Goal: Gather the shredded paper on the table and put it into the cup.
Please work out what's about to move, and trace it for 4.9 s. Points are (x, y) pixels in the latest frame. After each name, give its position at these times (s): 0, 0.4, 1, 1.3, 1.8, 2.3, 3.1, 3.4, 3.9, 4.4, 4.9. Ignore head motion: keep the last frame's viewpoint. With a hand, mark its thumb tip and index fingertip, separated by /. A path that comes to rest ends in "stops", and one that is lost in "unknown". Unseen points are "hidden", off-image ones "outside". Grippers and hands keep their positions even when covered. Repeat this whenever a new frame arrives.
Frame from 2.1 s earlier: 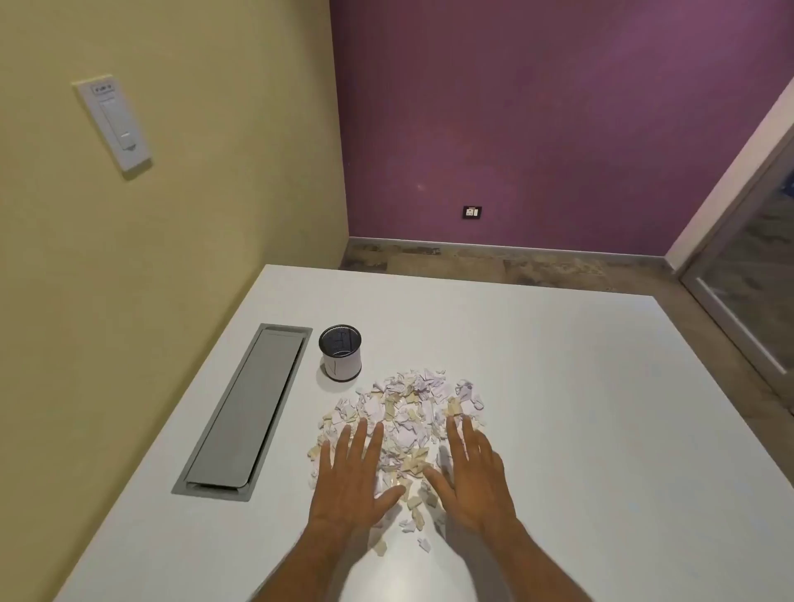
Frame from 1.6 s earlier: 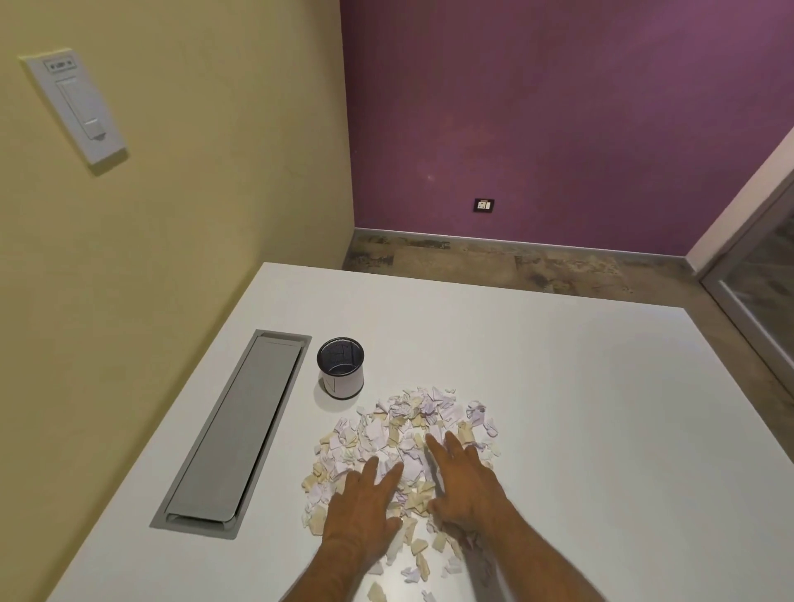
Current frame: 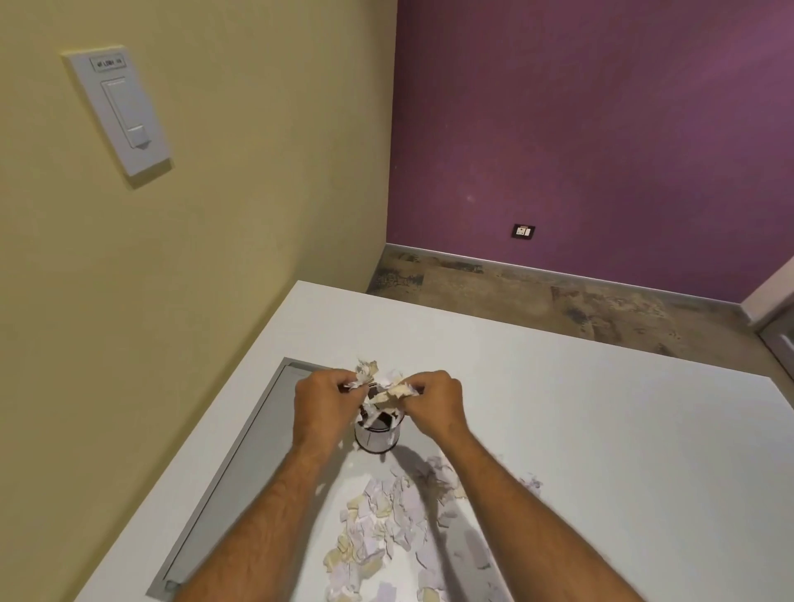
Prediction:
shredded paper scraps: (381, 387) (378, 393) (411, 519) (411, 519) (426, 522) (427, 514) (382, 461) (371, 415) (385, 401) (386, 411) (415, 532)
left hand: (366, 387)/(356, 376) (369, 398)/(368, 390) (384, 415)/(384, 409) (392, 392)/(391, 388) (413, 553)/(401, 498) (395, 528)/(401, 512) (389, 463)/(389, 450) (367, 419)/(374, 406) (367, 398)/(373, 386) (372, 402)/(383, 390) (382, 414)/(383, 410)
right hand: (389, 403)/(394, 392) (390, 408)/(384, 381) (462, 443)/(448, 420) (461, 477)/(463, 454) (441, 507)/(437, 482) (462, 498)/(445, 484) (382, 410)/(367, 400) (382, 412)/(367, 405) (404, 415)/(386, 389) (419, 415)/(410, 408) (420, 530)/(421, 463)

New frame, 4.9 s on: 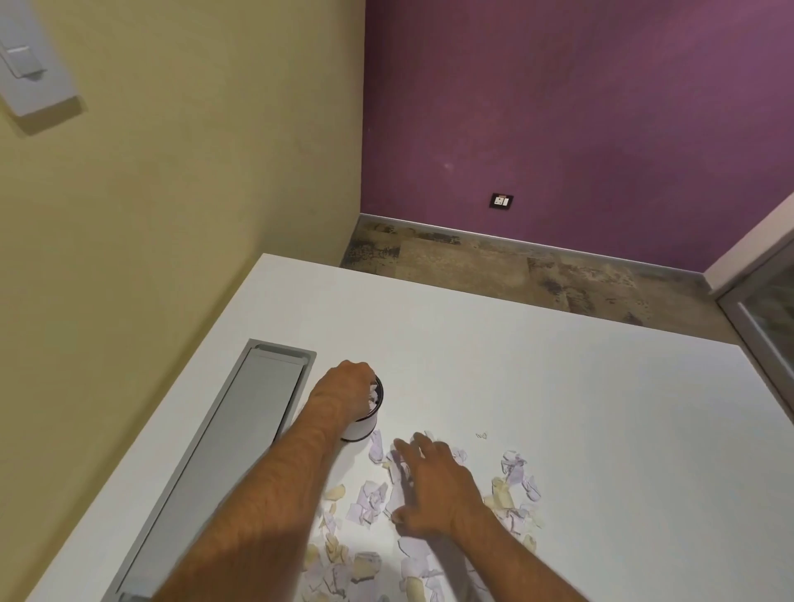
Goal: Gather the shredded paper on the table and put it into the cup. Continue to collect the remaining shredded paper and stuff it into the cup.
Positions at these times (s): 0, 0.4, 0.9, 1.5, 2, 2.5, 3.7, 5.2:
shredded paper scraps: (397, 521) (402, 522) (403, 523) (401, 510) (368, 484) (347, 388) (420, 533) (359, 394)
left hand: (359, 399)/(361, 394) (365, 421)/(364, 409) (392, 522)/(378, 483) (377, 517)/(380, 508) (374, 487)/(378, 476) (340, 393)/(343, 382) (365, 393)/(371, 387) (362, 558)/(356, 543)
right hand: (402, 519)/(402, 448) (409, 518)/(396, 482) (408, 504)/(404, 501) (398, 432)/(397, 423) (360, 395)/(349, 385) (365, 397)/(350, 370) (422, 545)/(424, 500) (371, 386)/(361, 373)

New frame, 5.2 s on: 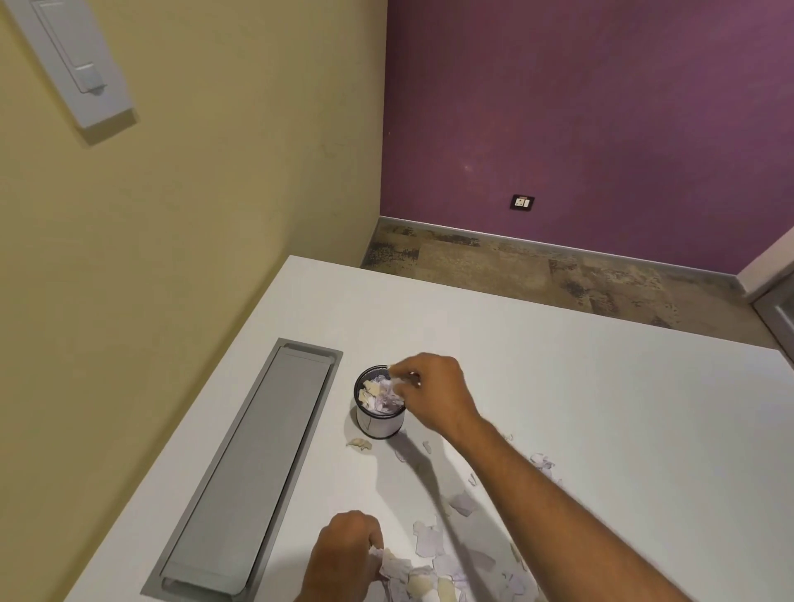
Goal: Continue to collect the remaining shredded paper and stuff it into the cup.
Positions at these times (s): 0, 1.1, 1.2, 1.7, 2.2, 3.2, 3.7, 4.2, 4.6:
shredded paper scraps: (388, 392) (389, 559) (390, 559) (381, 463) (437, 550) (453, 569) (448, 546) (421, 430) (404, 383)
left hand: (391, 554)/(385, 539) (386, 544)/(382, 536) (389, 545)/(384, 533) (401, 472)/(389, 462) (385, 401)/(389, 388) outside/(440, 529) (429, 559)/(427, 545) (395, 429)/(403, 418) (386, 399)/(393, 391)
right hand: (400, 385)/(390, 372) (382, 396)/(381, 395) (384, 396)/(381, 394) (402, 377)/(381, 379) (490, 452)/(482, 450) (458, 590)/(456, 517) (478, 533)/(459, 527) (448, 441)/(443, 427) (416, 384)/(407, 372)

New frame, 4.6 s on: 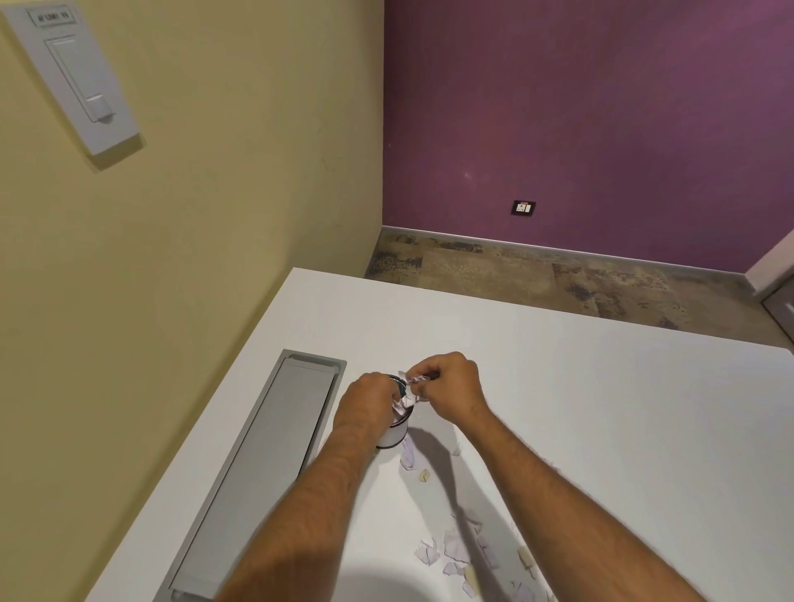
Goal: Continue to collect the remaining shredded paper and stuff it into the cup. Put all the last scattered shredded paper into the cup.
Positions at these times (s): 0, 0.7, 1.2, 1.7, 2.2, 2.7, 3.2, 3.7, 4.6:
shredded paper scraps: (407, 391) (394, 384) (381, 398) (493, 581) (493, 581) (542, 601) (516, 581) (483, 546) (359, 401)
left hand: (390, 407)/(397, 399) (380, 394)/(390, 372) (381, 407)/(375, 393) (424, 539)/(417, 516) (474, 593)/(447, 519) outside/(479, 538) outside/(494, 566) (446, 558)/(455, 558) (369, 406)/(366, 392)
right hand: (418, 391)/(409, 379) (402, 386)/(392, 373) (390, 405)/(390, 405) (397, 414)/(391, 416) (413, 396)/(404, 391) (529, 557)/(537, 502) (534, 596)/(506, 541) (504, 530)/(489, 510) (383, 409)/(381, 403)

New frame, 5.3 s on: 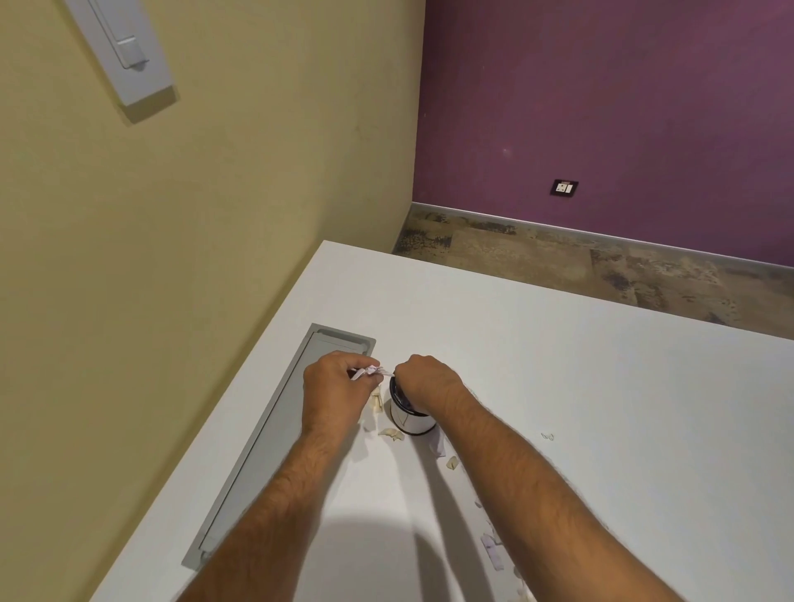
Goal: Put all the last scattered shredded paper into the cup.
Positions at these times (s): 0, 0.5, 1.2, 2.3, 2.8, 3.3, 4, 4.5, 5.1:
shredded paper scraps: (370, 372) (382, 373) (431, 394) (499, 547) outside outside (498, 499) (419, 393) (397, 369)
left hand: (382, 377)/(378, 366) (390, 378)/(386, 365) (413, 385)/(426, 373) (488, 407)/(482, 396) outside/(543, 547) outside (487, 587)/(484, 586) (415, 404)/(422, 399) (397, 370)/(403, 368)
right hand: (419, 391)/(414, 384) (423, 384)/(410, 385) (502, 451)/(489, 443) (500, 538)/(499, 547) (573, 544)/(568, 544) (561, 558)/(553, 557) (500, 500)/(499, 504) (436, 391)/(427, 385) (419, 390)/(417, 389)

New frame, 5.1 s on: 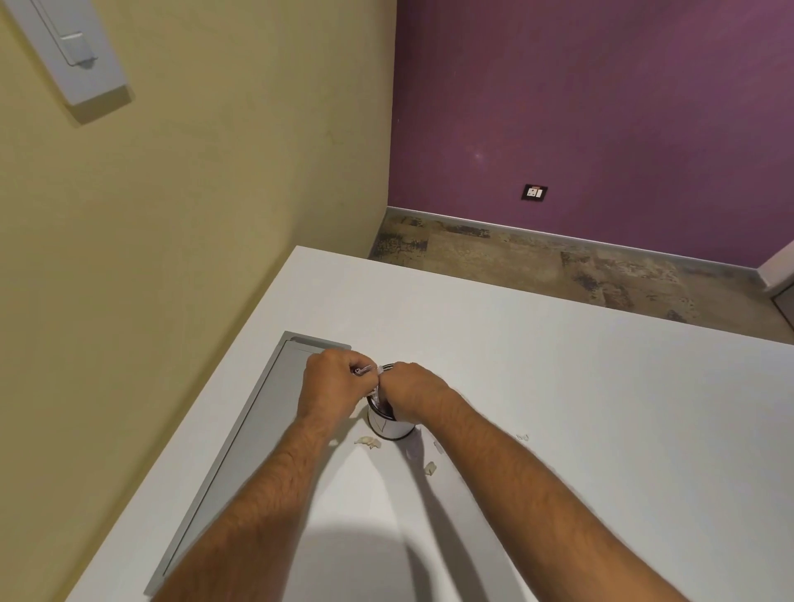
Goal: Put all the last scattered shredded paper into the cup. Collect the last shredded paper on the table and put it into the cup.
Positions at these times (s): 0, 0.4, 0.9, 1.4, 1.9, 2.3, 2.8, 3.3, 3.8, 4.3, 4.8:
shredded paper scraps: (372, 376) (366, 375) (407, 397) (422, 450) (415, 450) (415, 464) (464, 548) outside (490, 566) stops
left hand: (372, 378)/(378, 375) (368, 379)/(373, 381) (397, 388)/(404, 387) (402, 393)/(408, 382) (356, 430)/(355, 402) (401, 530)/(393, 490) outside/(412, 547) outside outside/(450, 548) (447, 598)/(407, 520) outside/(407, 532)
right hand: (395, 397)/(393, 395) (402, 396)/(393, 402) (486, 406)/(472, 396) (486, 446)/(503, 423) (410, 494)/(427, 441) (408, 536)/(423, 466) outside/(508, 537) outside (479, 601)/(521, 535) outside outside/(553, 540)

